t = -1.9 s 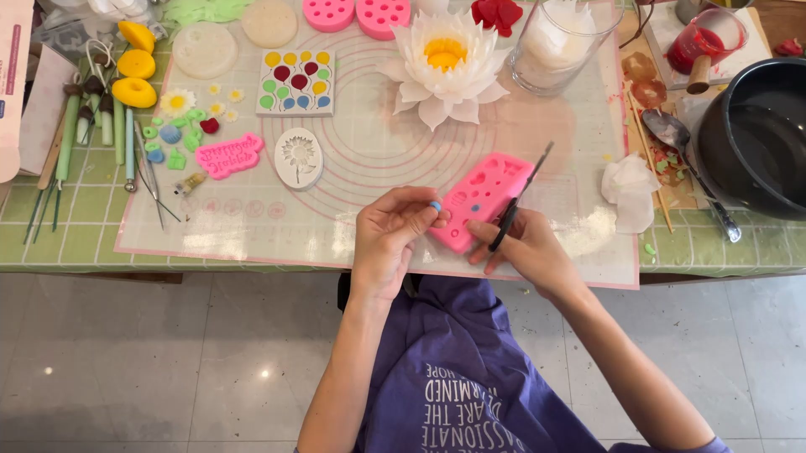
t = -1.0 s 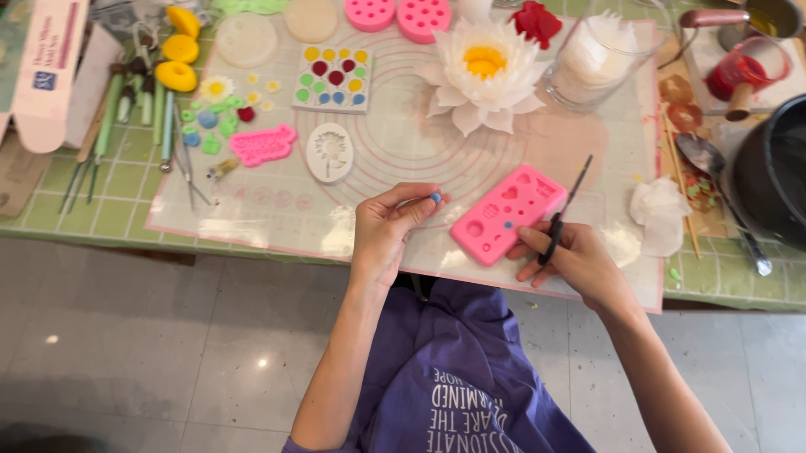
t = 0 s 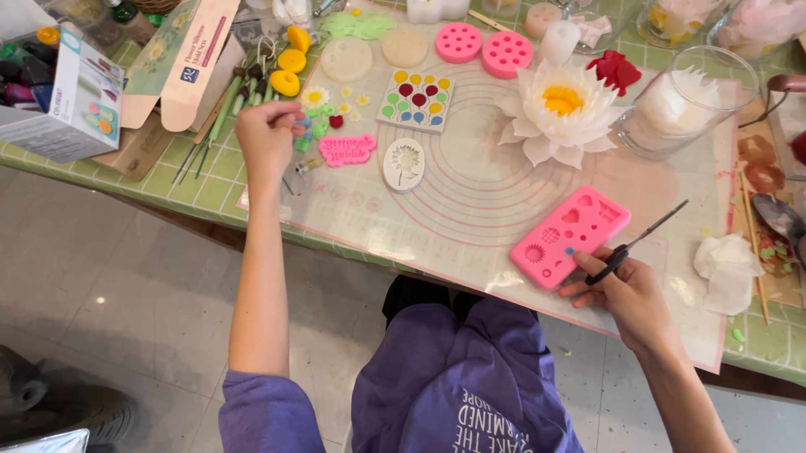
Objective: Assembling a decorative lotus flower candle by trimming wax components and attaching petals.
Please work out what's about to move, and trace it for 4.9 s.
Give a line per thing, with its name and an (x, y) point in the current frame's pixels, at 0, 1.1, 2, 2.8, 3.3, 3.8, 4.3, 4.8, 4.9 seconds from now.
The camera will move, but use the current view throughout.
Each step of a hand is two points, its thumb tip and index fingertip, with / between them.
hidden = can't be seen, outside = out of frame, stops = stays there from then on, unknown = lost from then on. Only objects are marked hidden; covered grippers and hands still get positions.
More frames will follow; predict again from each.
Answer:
black-handled scissors: (632, 245) (662, 248) (654, 252) (643, 244) (669, 254) (692, 253) (744, 227) (738, 202) (728, 203)
pink rectangular silicone mold: (570, 237) (617, 212) (589, 217) (562, 223) (548, 226) stops
small blue wax piece: (569, 250) hidden hidden (542, 200) (559, 224) (598, 245) (389, 125) hidden hidden
left hand: (290, 114)/(300, 104) (641, 220)/(644, 215) (579, 230)/(580, 222) (534, 210)/(546, 198) (556, 236)/(559, 217) (600, 251)/(604, 234) (389, 133)/(390, 118) (285, 115)/(297, 99) (274, 107)/(286, 90)
right hand: (583, 256)/(571, 254) (614, 245)/(591, 244) (600, 241)/(597, 238) (588, 244)/(578, 245) (599, 250)/(590, 233) (610, 249)/(598, 252) (692, 240)/(689, 237) (724, 224)/(722, 230) (723, 228)/(724, 228)

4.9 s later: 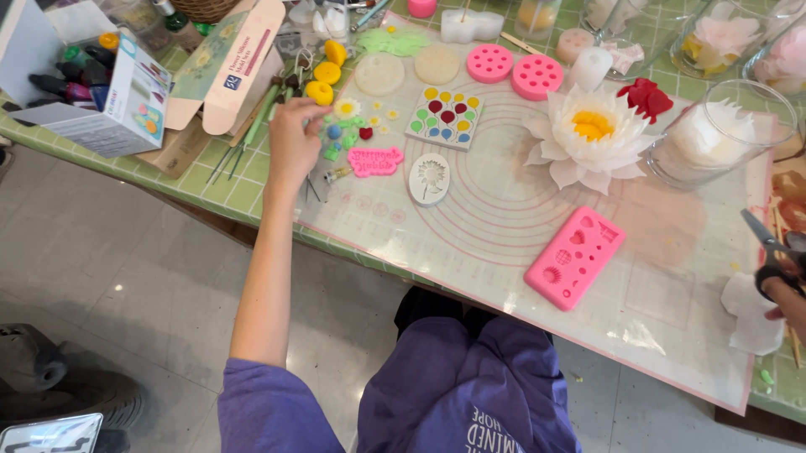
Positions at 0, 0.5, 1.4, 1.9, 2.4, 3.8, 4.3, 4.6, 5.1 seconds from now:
black-handled scissors: (773, 249) (736, 260) (735, 270) (737, 269) (736, 270) (734, 272) (762, 279) (798, 289) (774, 329)
pink rectangular silicone mold: (574, 257) (585, 255) (483, 183) (522, 124) stops
white balloon silicone mold: (445, 117) (445, 117) (445, 117) (445, 117) (445, 117) (459, 98) (514, 65) (615, 225) (627, 280)
yellow wax balloon: (431, 93) (431, 93) (431, 93) (431, 93) (431, 93) hidden (502, 11) (606, 165) (611, 237)
left hand: (316, 122)/(330, 107) (584, 283)/(583, 216) (495, 208)/(463, 136) (543, 136)/(512, 86) (492, 110)/(490, 75) (449, 63)/(444, 64) (482, 30)/outside (583, 170)/(595, 132) (598, 248)/(596, 218)
right hand: (767, 275)/(768, 275) (710, 264)/(681, 258) (701, 275)/(675, 267) (699, 274)/(678, 268) (697, 276)/(676, 268) (694, 280)/(677, 271) (703, 277)/(688, 273) (717, 270)/(709, 231) (705, 299)/(702, 288)

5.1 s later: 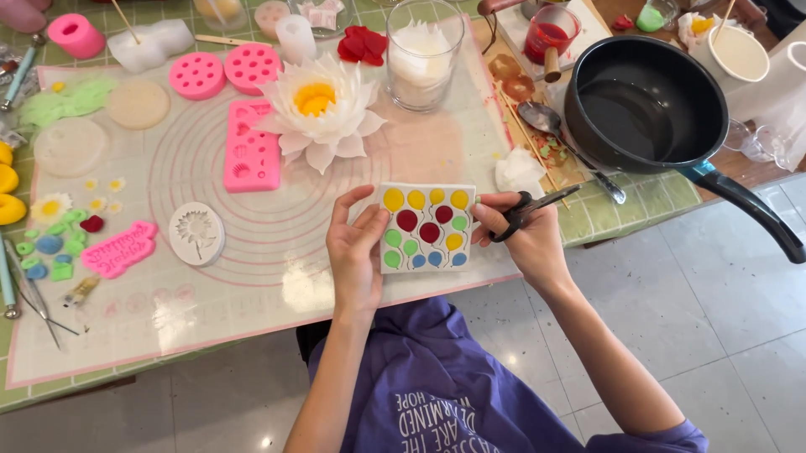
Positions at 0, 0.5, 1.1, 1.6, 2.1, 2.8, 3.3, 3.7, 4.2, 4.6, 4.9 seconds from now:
black-handled scissors: (530, 206) (517, 207) (503, 180) (486, 186) (497, 185) (476, 189) (471, 182) (501, 169) (539, 135) (501, 138) (457, 170)
white balloon silicone mold: (426, 228) (416, 229) (420, 229) (419, 230) (418, 228) (421, 229) (421, 230) (417, 230) (420, 230) (413, 232) (397, 250)
yellow wax balloon: (393, 199) (387, 202) (393, 203) (393, 204) (394, 203) (396, 204) (396, 206) (391, 206) (394, 205) (396, 204) (404, 215)
right hand: (481, 210)/(477, 202) (471, 208)/(467, 198) (467, 206)/(467, 201) (464, 205)/(466, 202) (468, 201)/(466, 199) (459, 208)/(463, 206) (457, 206)/(456, 207) (498, 195)/(490, 189) (553, 156)/(568, 158) (478, 173)/(466, 161) (440, 211)/(426, 207)

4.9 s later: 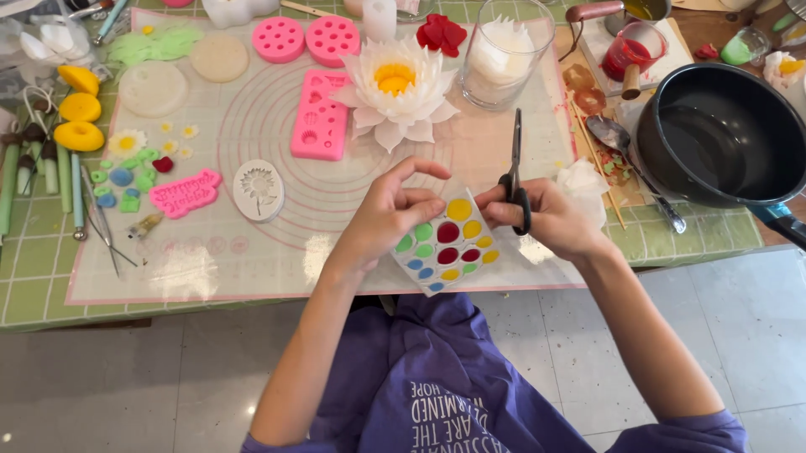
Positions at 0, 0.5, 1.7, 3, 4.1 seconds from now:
black-handled scissors: (515, 174) (511, 175) (511, 177) (586, 172) (582, 207)
yellow wax balloon: (458, 209) (465, 195) (445, 189) (549, 195) (512, 209)
left hand: (442, 203)/(444, 174) (457, 197)/(461, 183) (433, 184)/(429, 169) (514, 177)/(515, 170) (501, 222)/(501, 215)
right hand: (491, 211)/(475, 206) (485, 203)/(476, 201) (495, 198)/(495, 187) (565, 195)/(552, 211) (517, 215)/(510, 202)

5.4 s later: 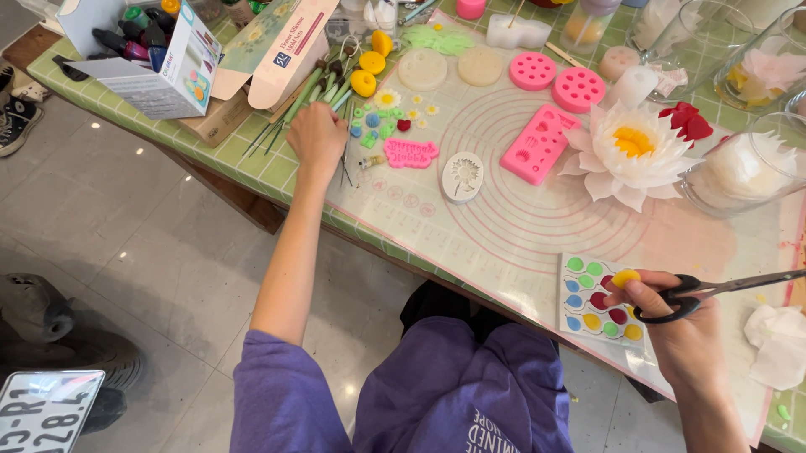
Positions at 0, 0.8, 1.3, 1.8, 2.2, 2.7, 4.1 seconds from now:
black-handled scissors: (708, 289) (735, 289) outside outside outside outside (792, 309)
yellow wax balloon: (626, 278) (655, 276) (703, 290) (692, 291) (688, 289) (685, 289) (681, 285)
thin green floral wire: (340, 161) (454, 191) (610, 231) (658, 238) (653, 226) (591, 221) (529, 201)
left hand: (343, 123)/(335, 122) (313, 121)/(319, 107) (581, 249)/(586, 243) (639, 266)/(661, 252) (637, 259)/(677, 251) (649, 273)/(672, 264) (548, 212)/(545, 207)
right hand: (634, 286)/(625, 278) (669, 285)/(658, 277) (714, 300)/(703, 287) (706, 302)/(695, 282) (700, 297)/(686, 273) (695, 297)/(688, 279) (688, 291)/(679, 280)

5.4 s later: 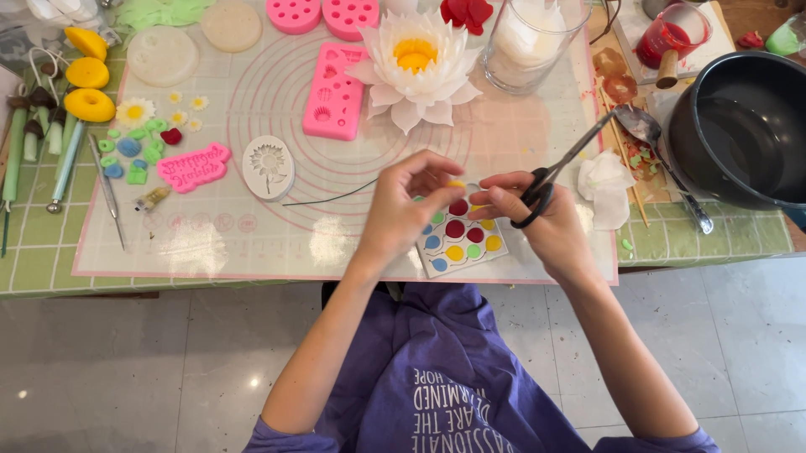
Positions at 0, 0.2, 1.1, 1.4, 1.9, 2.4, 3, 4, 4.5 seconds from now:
black-handled scissors: (555, 171) (578, 178) (562, 184) (567, 189) (563, 190) stops
yellow wax balloon: (455, 185) (429, 183) (302, 132) (412, 169) (475, 181) (474, 187) stops
left hand: (461, 195)/(459, 178) (430, 185)/(429, 164) (301, 144)/(284, 122) (406, 176)/(402, 152) (467, 190)/(479, 165) (465, 192)/(480, 172) stops
right hand: (497, 192)/(487, 186) (520, 192)/(509, 188) (521, 203)/(506, 198) (525, 205)/(509, 198) (521, 206)/(508, 201) stops

